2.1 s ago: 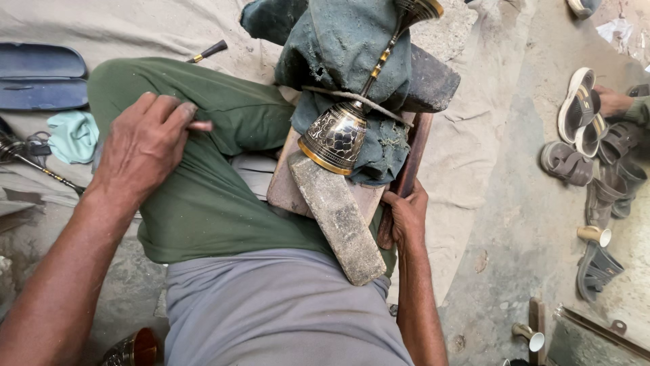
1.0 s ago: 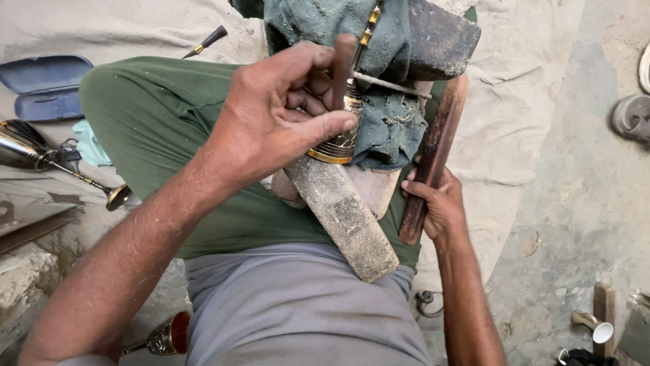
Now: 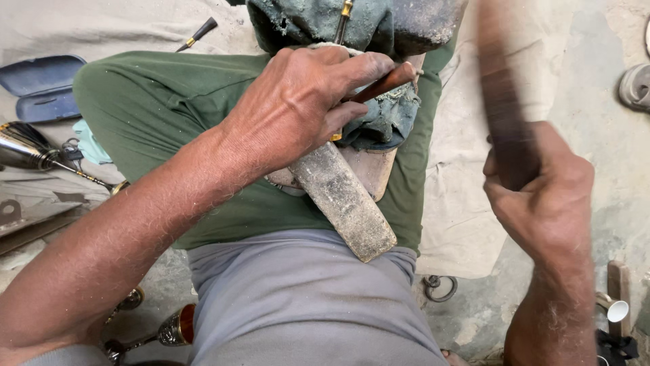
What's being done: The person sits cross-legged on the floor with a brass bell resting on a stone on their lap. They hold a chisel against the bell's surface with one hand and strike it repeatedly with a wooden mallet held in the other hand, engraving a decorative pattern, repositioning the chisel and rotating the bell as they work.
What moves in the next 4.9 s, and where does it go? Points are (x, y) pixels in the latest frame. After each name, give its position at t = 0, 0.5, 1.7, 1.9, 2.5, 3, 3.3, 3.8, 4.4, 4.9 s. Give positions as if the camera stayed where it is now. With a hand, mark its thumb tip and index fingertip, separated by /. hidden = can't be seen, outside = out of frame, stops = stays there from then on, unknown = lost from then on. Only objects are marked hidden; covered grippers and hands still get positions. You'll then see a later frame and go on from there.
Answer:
small chisel with reddish-brown handle: (382, 85) (381, 83) (380, 76) (379, 76) (374, 78) (372, 77) (374, 75) (366, 65) (345, 63) (349, 72)
flat dark wooden mallet stick: (504, 97) (497, 92) (578, 95) (478, 70) (467, 94) (473, 98) (533, 84) (578, 100) (566, 56) (478, 82)
left hand: (362, 110)/(388, 59) (363, 111)/(387, 61) (364, 106)/(383, 51) (357, 106)/(377, 51) (358, 102)/(382, 46) (355, 100)/(385, 48) (356, 101)/(382, 49) (353, 97)/(369, 44) (339, 101)/(346, 46) (338, 103)/(356, 53)
right hand: (491, 169)/(497, 146) (490, 157)/(503, 137) (504, 127)/(533, 93) (489, 131)/(497, 100) (516, 157)/(514, 127) (508, 152)/(511, 133) (503, 141)/(518, 134) (499, 157)/(520, 135) (502, 144)/(518, 117) (494, 135)/(505, 117)

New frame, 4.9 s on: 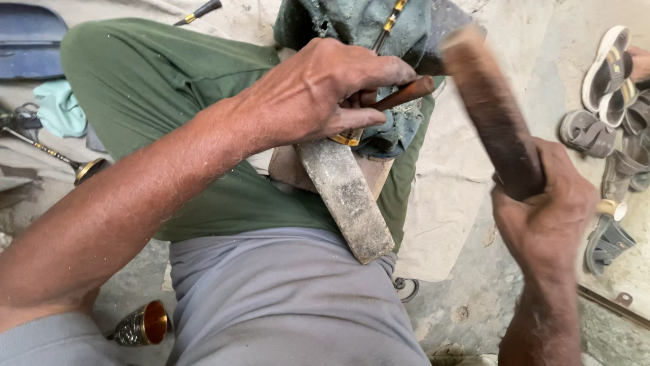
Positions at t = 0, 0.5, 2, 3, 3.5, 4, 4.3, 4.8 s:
small chisel with reddish-brown handle: (400, 96) (400, 96) (389, 101) (380, 101) (391, 115) (391, 99) (406, 127) (409, 124)
flat dark wooden mallet stick: (495, 114) (573, 106) (571, 127) (554, 192) (550, 192) (502, 124) (504, 133) (529, 159)
left hand: (382, 121)/(412, 80) (385, 119)/(420, 76) (373, 121)/(405, 80) (366, 120)/(394, 82) (373, 137)/(397, 102) (384, 126)/(388, 88) (389, 132)/(408, 114) (394, 133)/(415, 114)
right hand: (503, 162)/(516, 148) (504, 173)/(532, 146) (494, 171)/(509, 160) (495, 183)/(522, 172) (479, 190)/(495, 185) (492, 177)/(506, 160) (487, 174)/(499, 169) (460, 188)/(485, 175)

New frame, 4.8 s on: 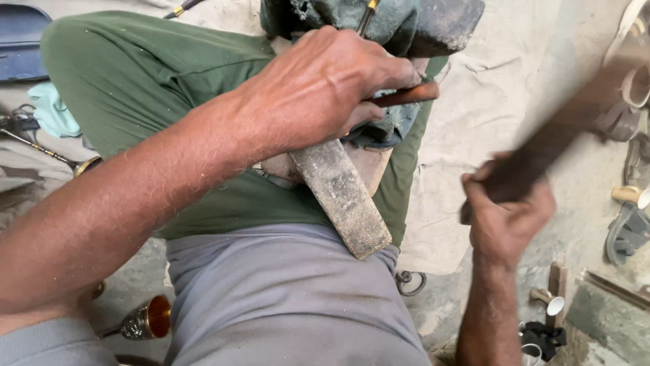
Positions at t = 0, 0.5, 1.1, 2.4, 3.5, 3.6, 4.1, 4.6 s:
small chisel with reddish-brown handle: (402, 97) outside (291, 99) (448, 60) (440, 80) (438, 80) (379, 10) (322, 24)
flat dark wooden mallet stick: (554, 137) (447, 173) (428, 163) (531, 134) (487, 142) (518, 138) (445, 176) (583, 35)
engraved black and brass bell with long stem: (325, 102) (325, 102) (333, 82) (343, 98) stops
left hand: (385, 109)/(409, 83) (262, 44)/(244, 5) (334, 121)/(303, 41) (422, 89)/(459, 45) (414, 94)/(452, 59) (410, 93)/(450, 63) (376, 54)/outside (347, 56)/outside
right hand: (470, 175)/(499, 159) (408, 200)/(423, 175) (397, 190)/(408, 167) (464, 177)/(490, 156) (458, 190)/(495, 136) (476, 173)/(520, 128) (424, 179)/(432, 165) (517, 128)/(557, 85)

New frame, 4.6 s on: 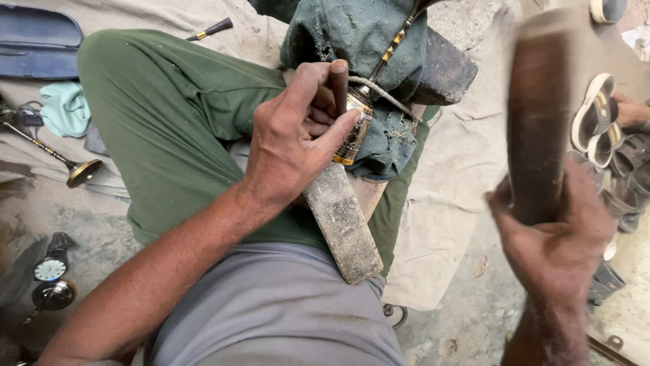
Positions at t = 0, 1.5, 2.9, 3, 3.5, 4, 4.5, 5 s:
small chisel with reddish-brown handle: (339, 89) (366, 100) (369, 104) (363, 99) (343, 75) (361, 89) (369, 89) (371, 89)
flat dark wooden mallet stick: (538, 122) (514, 70) (524, 105) (526, 103) (510, 74) (482, 87) (462, 75) (540, 97)
left hand: (356, 115)/(339, 69) (365, 130)/(373, 77) (360, 129)/(374, 83) (360, 125)/(371, 75) (357, 105)/(343, 53) (366, 113)/(359, 63) (367, 120)/(370, 61) (367, 122)/(378, 64)
right hand: (488, 186)/(520, 157) (540, 126)/(548, 94) (513, 161)/(533, 133) (525, 174)/(544, 142) (553, 156)/(566, 102) (543, 127)/(542, 94) (531, 133)/(532, 97) (528, 143)/(535, 111)

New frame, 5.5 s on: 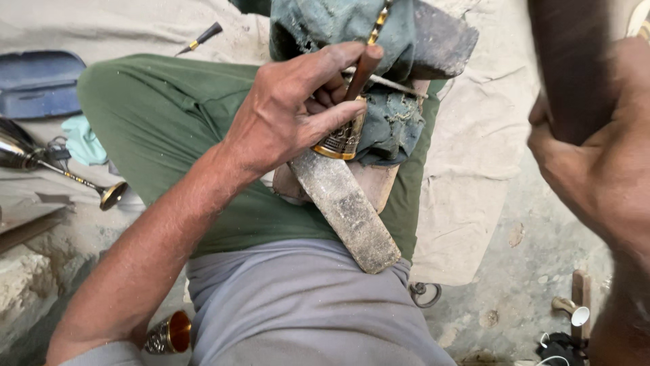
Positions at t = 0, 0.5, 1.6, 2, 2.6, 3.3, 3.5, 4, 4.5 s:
small chisel with reddish-brown handle: (362, 76) (363, 77) (368, 75) (367, 42) (390, 60) stops
flat dark wooden mallet stick: (572, 61) (475, 76) (479, 78) (637, 60) (503, 63) (501, 69) (500, 69) (510, 55) (597, 41)
left hand: (357, 109)/(365, 46) (360, 109)/(370, 40) (363, 104)/(376, 40) (373, 81)/(372, 15) (380, 93)/(393, 26) (382, 98)/(406, 26) (380, 97)/(400, 22) (376, 99)/(404, 32) (378, 98)/(413, 29)
right hand: (546, 110)/(557, 84) (540, 124)/(555, 93) (541, 124)/(551, 98) (565, 109)/(587, 75) (548, 123)/(565, 100) (541, 124)/(557, 102) (537, 122)/(555, 101) (532, 125)/(542, 103) (531, 126)/(550, 114)

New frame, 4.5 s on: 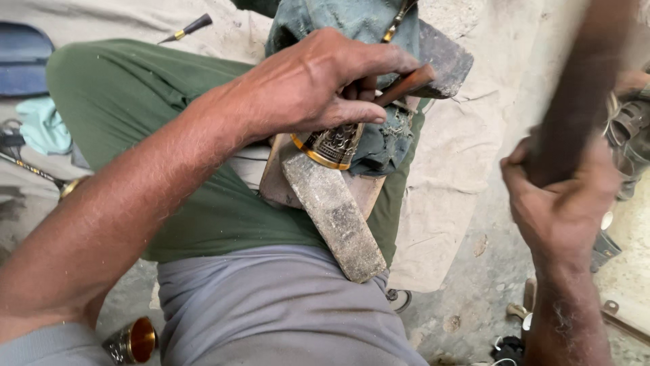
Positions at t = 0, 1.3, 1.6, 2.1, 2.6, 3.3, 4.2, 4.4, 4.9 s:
small chisel with reddish-brown handle: (403, 87) (405, 92) (407, 91) (413, 84) (413, 83) (374, 69) (367, 71) (367, 78) (326, 93)
flat dark wooden mallet stick: (579, 89) (509, 109) (575, 154) (525, 104) (559, 156) (572, 109) (605, 76) (512, 75) (501, 80)
left hand: (385, 121)/(427, 62) (382, 125)/(423, 73) (383, 123)/(429, 71) (389, 120)/(418, 73) (391, 117)/(417, 70) (368, 100)/(378, 43) (364, 106)/(367, 50) (363, 111)/(366, 52) (347, 121)/(321, 81)
right hand: (517, 158)/(534, 149) (506, 158)/(522, 144) (510, 161)/(528, 150) (490, 172)/(508, 158) (521, 150)/(552, 135) (511, 152)/(535, 128) (551, 95)/(563, 84) (577, 131)/(583, 112) (568, 146)/(580, 121)

